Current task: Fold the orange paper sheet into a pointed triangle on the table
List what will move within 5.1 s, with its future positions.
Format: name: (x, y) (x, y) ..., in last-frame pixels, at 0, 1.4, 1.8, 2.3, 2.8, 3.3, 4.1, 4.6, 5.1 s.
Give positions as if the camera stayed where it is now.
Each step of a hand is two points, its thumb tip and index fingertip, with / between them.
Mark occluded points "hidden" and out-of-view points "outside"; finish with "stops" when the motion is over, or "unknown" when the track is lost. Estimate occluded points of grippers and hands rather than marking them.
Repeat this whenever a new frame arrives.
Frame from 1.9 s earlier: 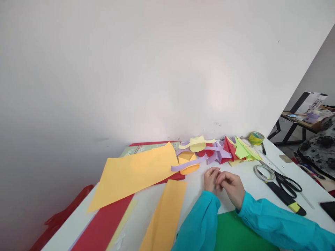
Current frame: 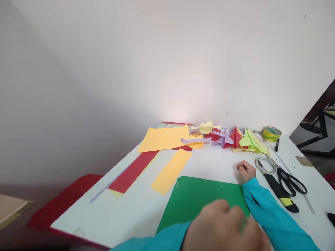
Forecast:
large orange paper sheet: (165, 138) (163, 134) (179, 156) (213, 200) (219, 204) (216, 203) (216, 203) (220, 194) (217, 193)
left hand: (230, 244)/(227, 240) (168, 145)/(167, 142) unknown
right hand: (240, 167)/(236, 167) (238, 165)/(235, 166) (241, 165)/(237, 164) (256, 169)/(253, 168) (244, 172)/(243, 172) (245, 173)/(244, 174) (246, 172)/(244, 173) (252, 168)/(250, 168) (223, 195)/(226, 175)

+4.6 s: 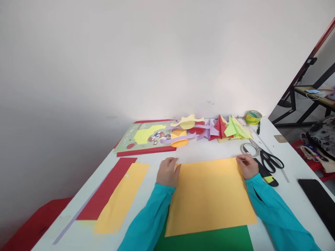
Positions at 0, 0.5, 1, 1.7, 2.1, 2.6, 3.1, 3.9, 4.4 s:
large orange paper sheet: (210, 195) (209, 191) (207, 191) (207, 191) (209, 190) (209, 191) (209, 186) (203, 172) (202, 173)
left hand: (181, 166)/(181, 160) (200, 186)/(196, 169) (200, 187)/(189, 168) (197, 195)/(188, 172) (180, 230)/(186, 208) (173, 230)/(186, 209) (163, 214)/(174, 204) (176, 169)/(176, 173) (206, 187)/(205, 171)
right hand: (239, 158)/(237, 157) (215, 188)/(216, 168) (219, 178)/(227, 161) (222, 175)/(231, 161) (226, 181)/(224, 171) (244, 227)/(235, 196) (249, 214)/(236, 197) (234, 165)/(240, 173) (233, 164)/(240, 173)

